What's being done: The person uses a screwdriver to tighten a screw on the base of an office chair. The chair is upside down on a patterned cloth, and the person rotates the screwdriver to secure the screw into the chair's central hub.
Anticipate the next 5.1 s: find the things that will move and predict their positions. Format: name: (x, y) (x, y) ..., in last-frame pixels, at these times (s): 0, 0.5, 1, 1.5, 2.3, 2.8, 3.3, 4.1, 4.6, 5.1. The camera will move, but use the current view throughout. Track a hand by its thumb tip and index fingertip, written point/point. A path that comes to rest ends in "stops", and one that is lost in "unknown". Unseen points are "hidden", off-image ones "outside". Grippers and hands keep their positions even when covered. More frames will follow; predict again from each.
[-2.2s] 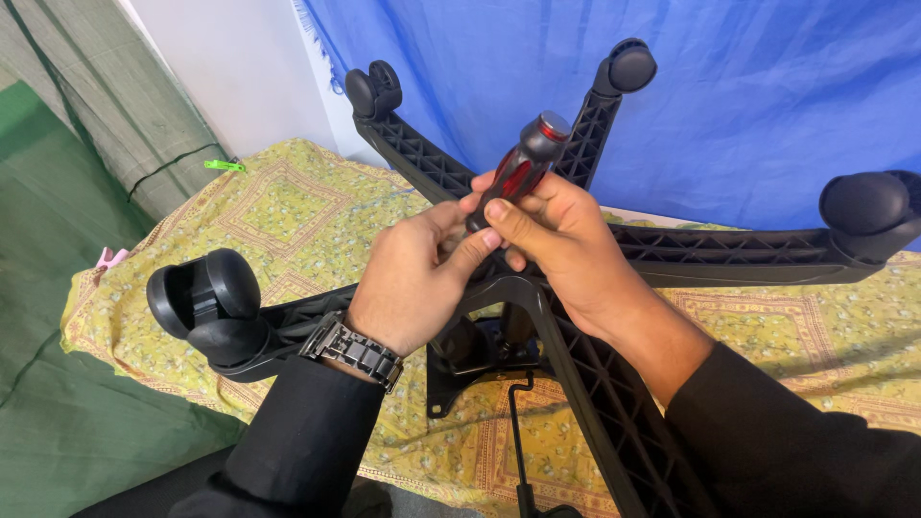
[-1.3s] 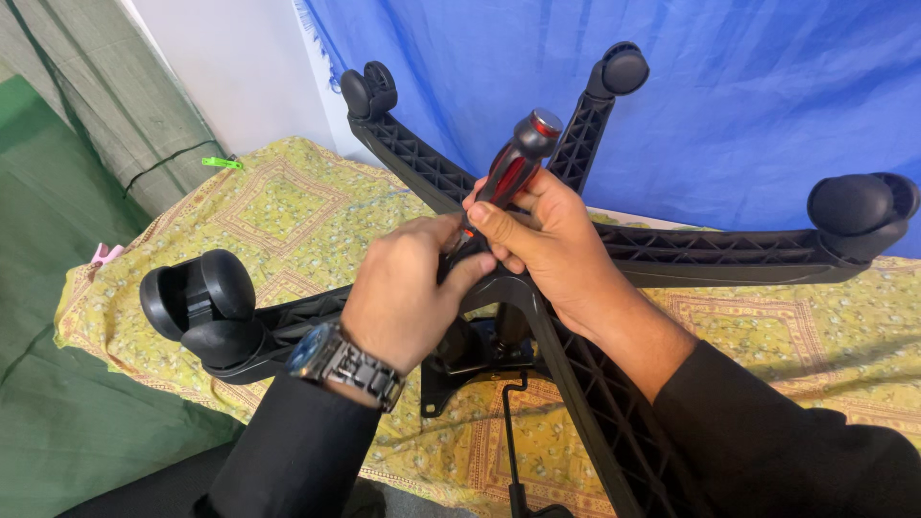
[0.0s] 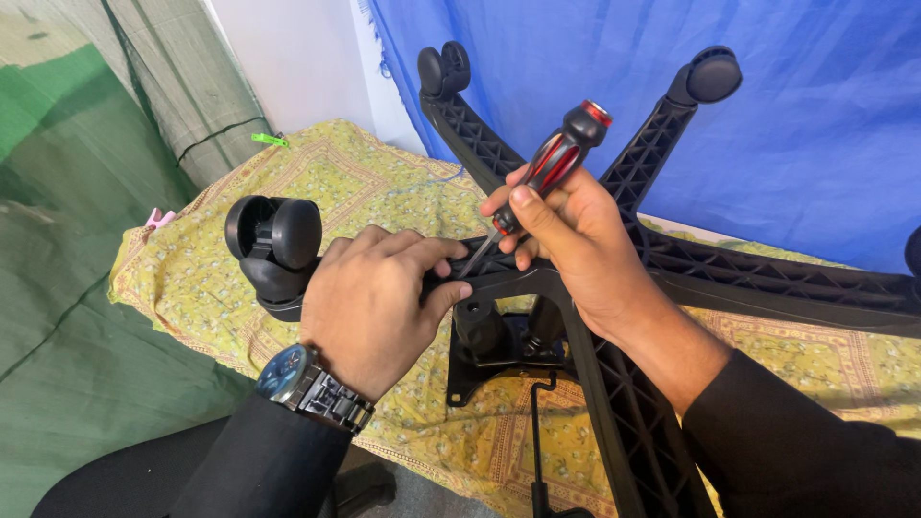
left hand: (468, 295)/(455, 261) (484, 262)/(470, 251) (488, 258)/(486, 244) (490, 253)/(485, 250) (497, 254)/(491, 245) (493, 252)/(485, 248) (495, 257)/(490, 249) (496, 260)/(486, 245) (497, 261)/(485, 242) (488, 256)/(479, 244)
right hand: (524, 195)/(512, 184) (530, 206)/(509, 175) (529, 216)/(509, 189) (523, 213)/(508, 188) (533, 208)/(511, 188) (533, 206)/(511, 187) (514, 203)/(509, 197) (514, 204)/(510, 188) (508, 201)/(504, 195) (525, 204)/(505, 190)

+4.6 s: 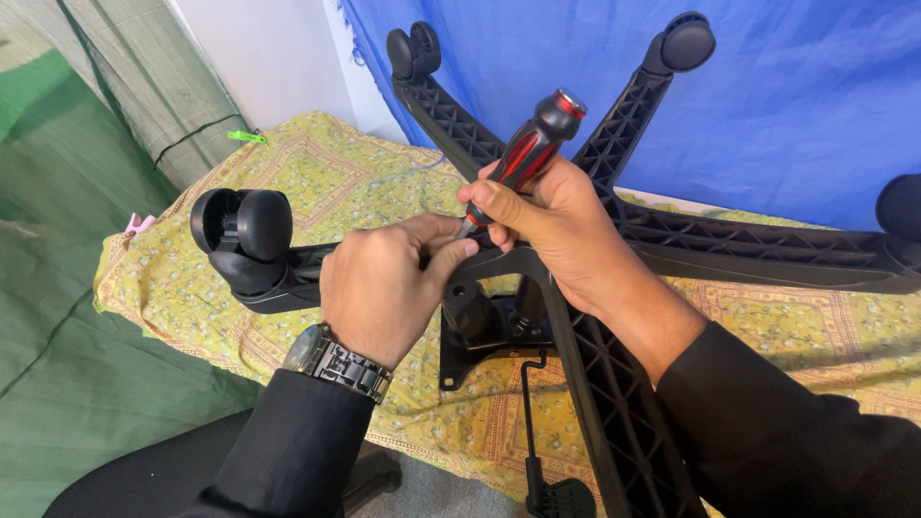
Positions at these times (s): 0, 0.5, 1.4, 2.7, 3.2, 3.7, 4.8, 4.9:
right hand: (480, 182)/(478, 176) (496, 183)/(478, 170) (486, 193)/(472, 179) (479, 186)/(489, 178) (496, 196)/(486, 183) (499, 189)/(484, 184) (505, 188)/(482, 180) (484, 182)/(479, 185)

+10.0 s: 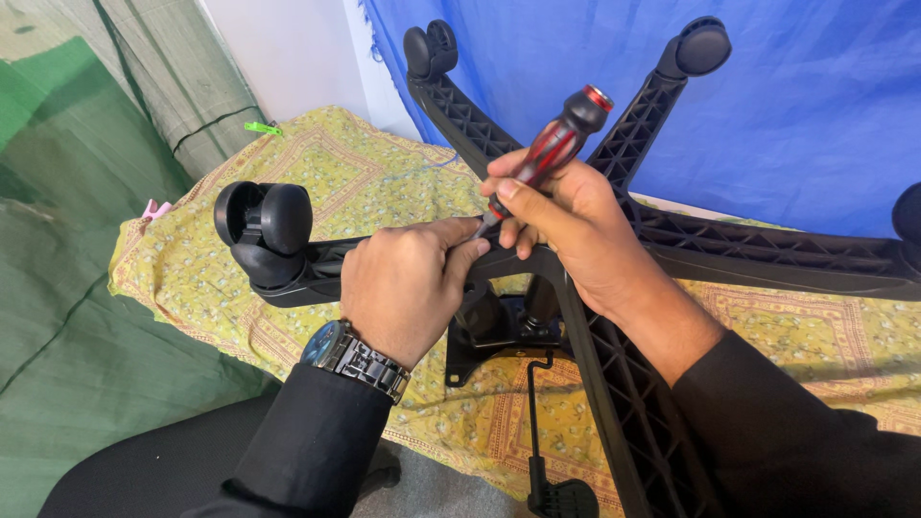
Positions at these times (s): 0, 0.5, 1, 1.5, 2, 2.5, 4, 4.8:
red and black screwdriver: (540, 161) (557, 160) (548, 120) (512, 149) (491, 131) (517, 145) (519, 157) (517, 156)
left hand: (485, 245)/(475, 232) (459, 263)/(446, 243) (436, 240)/(431, 228) (451, 250)/(435, 235) (463, 240)/(446, 206) (466, 236)/(450, 216) (465, 241)/(450, 233) (464, 238)/(451, 230)
right hand: (513, 193)/(499, 178) (528, 167)/(515, 176) (518, 124)/(504, 141) (477, 172)/(470, 178) (481, 159)/(457, 150) (492, 159)/(484, 159) (481, 170)/(476, 177) (471, 169)/(476, 184)

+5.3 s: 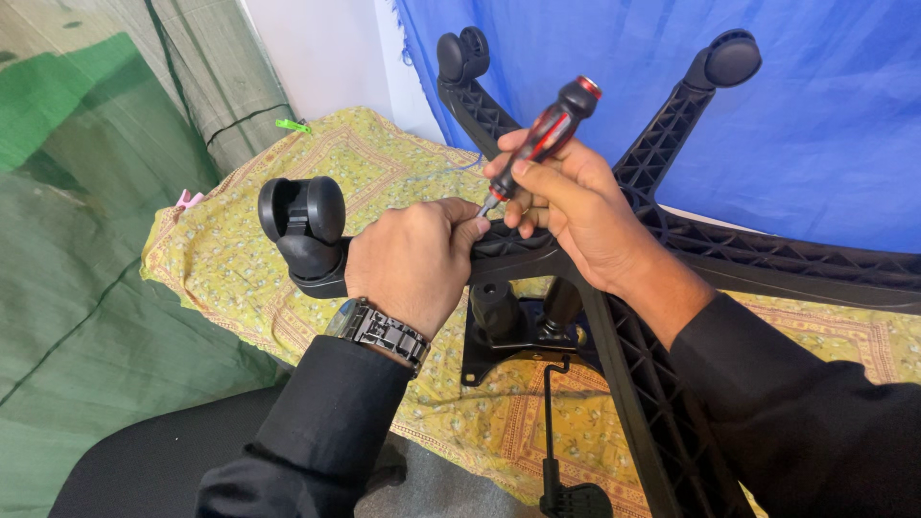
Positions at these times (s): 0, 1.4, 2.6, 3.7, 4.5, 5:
right hand: (523, 170)/(515, 162) (505, 159)/(511, 170) (499, 170)/(506, 180) (519, 170)/(508, 165) (529, 165)/(510, 163) (517, 157)/(522, 160)

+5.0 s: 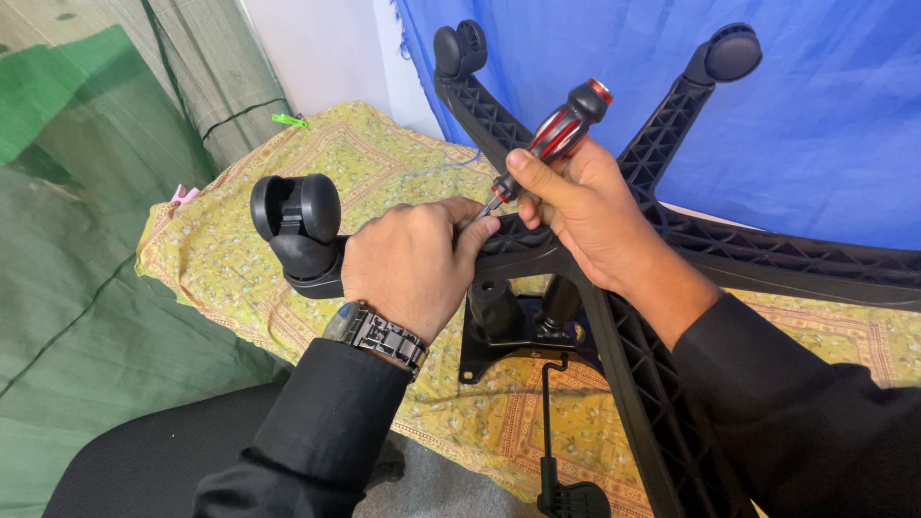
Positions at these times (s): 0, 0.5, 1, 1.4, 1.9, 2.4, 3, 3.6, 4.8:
left hand: (491, 226)/(473, 220) (499, 222)/(483, 205) (509, 223)/(490, 213) (509, 216)/(490, 207) (507, 204)/(490, 201) (513, 197)/(492, 197) (514, 198)/(491, 198) (523, 201)/(498, 200) (528, 205)/(502, 183)
right hand: (515, 152)/(520, 155) (512, 155)/(510, 171) (546, 163)/(513, 143) (543, 159)/(519, 147) (535, 158)/(520, 146) (527, 160)/(516, 146) (536, 155)/(521, 148) (526, 156)/(517, 151) (528, 150)/(518, 158)

